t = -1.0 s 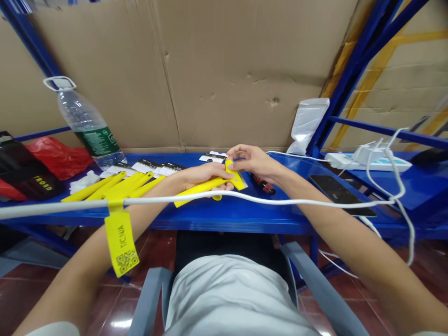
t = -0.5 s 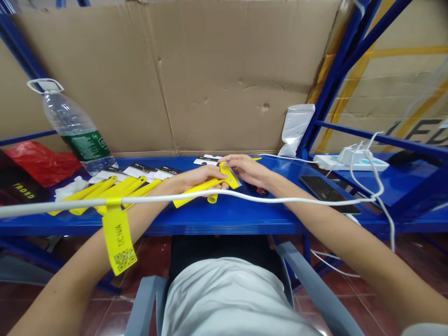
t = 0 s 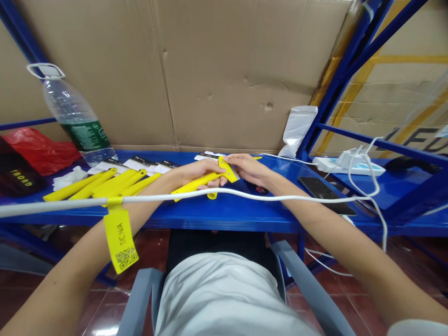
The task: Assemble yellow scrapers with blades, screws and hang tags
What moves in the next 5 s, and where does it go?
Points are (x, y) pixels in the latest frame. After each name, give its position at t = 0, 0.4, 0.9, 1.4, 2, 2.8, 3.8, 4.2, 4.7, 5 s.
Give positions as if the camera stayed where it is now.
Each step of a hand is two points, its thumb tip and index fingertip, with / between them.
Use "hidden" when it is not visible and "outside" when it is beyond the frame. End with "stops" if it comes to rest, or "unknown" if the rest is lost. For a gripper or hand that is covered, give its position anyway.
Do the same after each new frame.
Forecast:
yellow scraper with metal blade: (208, 178) (205, 176) (217, 160) (218, 157) (218, 153) (195, 145) (195, 148) (196, 150) stops
left hand: (229, 170)/(225, 182) (229, 168)/(226, 177) (223, 165)/(220, 149) (214, 166)/(230, 161) (215, 163)/(230, 157) (202, 141)/(196, 125) (202, 143)/(196, 127) (206, 143)/(199, 129) stops
right hand: (220, 162)/(221, 164) (221, 164)/(223, 167) (223, 155)/(230, 159) (227, 151)/(232, 154) (231, 141)/(232, 149) (232, 168)/(233, 165) (233, 173)/(230, 173) (232, 164)/(226, 164) (232, 149)/(232, 150) (237, 138)/(240, 142)

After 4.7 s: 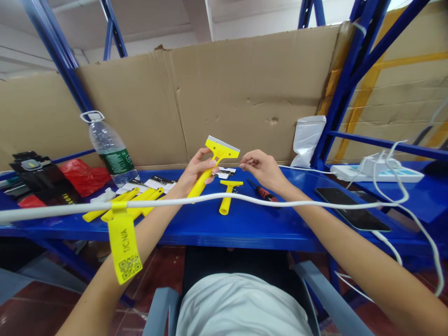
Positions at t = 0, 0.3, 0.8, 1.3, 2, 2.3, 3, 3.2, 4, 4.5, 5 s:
yellow scraper with metal blade: (209, 169) (209, 170) (212, 172) (212, 173) (212, 174) (213, 175) (214, 175) (215, 176) (217, 178) stops
left hand: (217, 165)/(211, 151) (215, 166)/(210, 152) (219, 167)/(214, 155) (221, 166)/(217, 155) (221, 167)/(218, 155) (219, 164)/(218, 156) (220, 169)/(221, 159) (220, 169)/(221, 159) (223, 173)/(223, 162) stops
right hand: (241, 165)/(241, 166) (244, 155)/(247, 158) (243, 166)/(247, 165) (245, 166)/(247, 164) (248, 154)/(249, 155) (249, 152)/(247, 150) (240, 160)/(239, 159) (239, 161)/(242, 163) (234, 173)/(239, 168) (235, 170)/(239, 168) (236, 170)/(243, 163)

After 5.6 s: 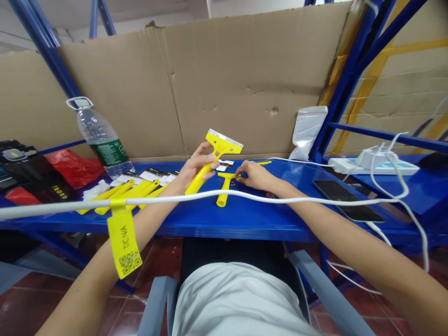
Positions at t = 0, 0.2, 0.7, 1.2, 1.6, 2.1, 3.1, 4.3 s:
yellow scraper with metal blade: (209, 165) (209, 166) (210, 167) (211, 166) (211, 168) (215, 175) (218, 179) (219, 179)
left hand: (215, 159)/(213, 145) (216, 162)/(213, 147) (217, 161)/(214, 147) (218, 159)/(213, 146) (219, 162)/(217, 148) (222, 171)/(225, 157) (228, 174)/(230, 163) (232, 173)/(234, 165)
right hand: (235, 180)/(236, 177) (236, 180)/(235, 180) (239, 177)/(239, 182) (241, 162)/(240, 163) (247, 146)/(245, 148) (235, 159)/(233, 162) (234, 162)/(234, 164) (237, 156)/(232, 158)

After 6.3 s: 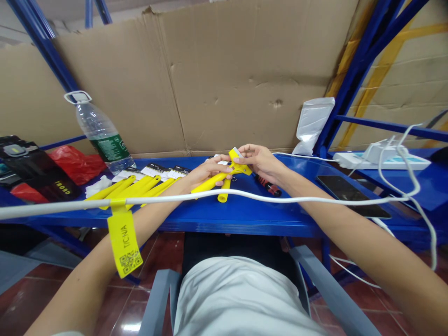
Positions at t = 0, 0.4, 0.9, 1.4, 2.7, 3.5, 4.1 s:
yellow scraper with metal blade: (221, 175) (221, 173) (222, 174) (221, 174) (216, 166) (210, 156) (216, 173)
red and black screwdriver: (267, 185) (267, 185) (267, 185) (267, 185) (267, 185) (268, 179) (297, 142)
left hand: (234, 171)/(234, 160) (233, 168)/(232, 156) (233, 170)/(230, 158) (231, 169)/(230, 158) (224, 161)/(222, 149) (218, 148)/(209, 135) (225, 160)/(211, 152)
right hand: (233, 161)/(237, 154) (236, 155)/(234, 148) (237, 153)/(234, 149) (238, 151)/(236, 149) (242, 143)/(240, 149) (252, 177)/(262, 171) (288, 151)/(290, 146)

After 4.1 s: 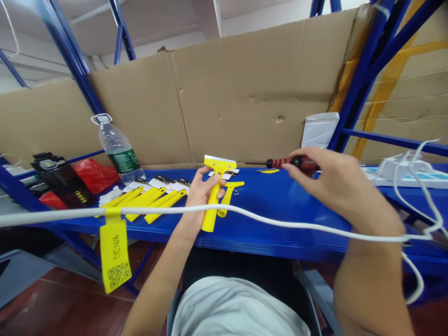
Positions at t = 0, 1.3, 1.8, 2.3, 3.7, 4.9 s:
yellow scraper with metal blade: (215, 189) (205, 185) (212, 189) stops
red and black screwdriver: (287, 163) (269, 166) (276, 166) (271, 169) stops
left hand: (222, 176)/(211, 168) (215, 177)/(201, 168) (221, 178)/(211, 169) stops
right hand: (285, 169)/(287, 164) (278, 168)/(278, 158) (277, 168)/(289, 155) (271, 176)/(286, 147) (269, 177)/(291, 154) (276, 172)/(284, 159)

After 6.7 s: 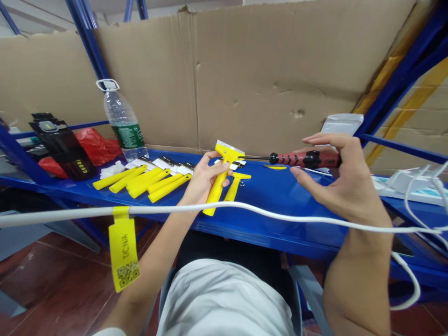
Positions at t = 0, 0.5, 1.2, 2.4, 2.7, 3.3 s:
right hand: (291, 172)/(308, 142) (292, 166)/(313, 148) (295, 164)/(316, 144) (291, 168)/(307, 149) (294, 164)/(309, 148) (297, 163)/(310, 147)

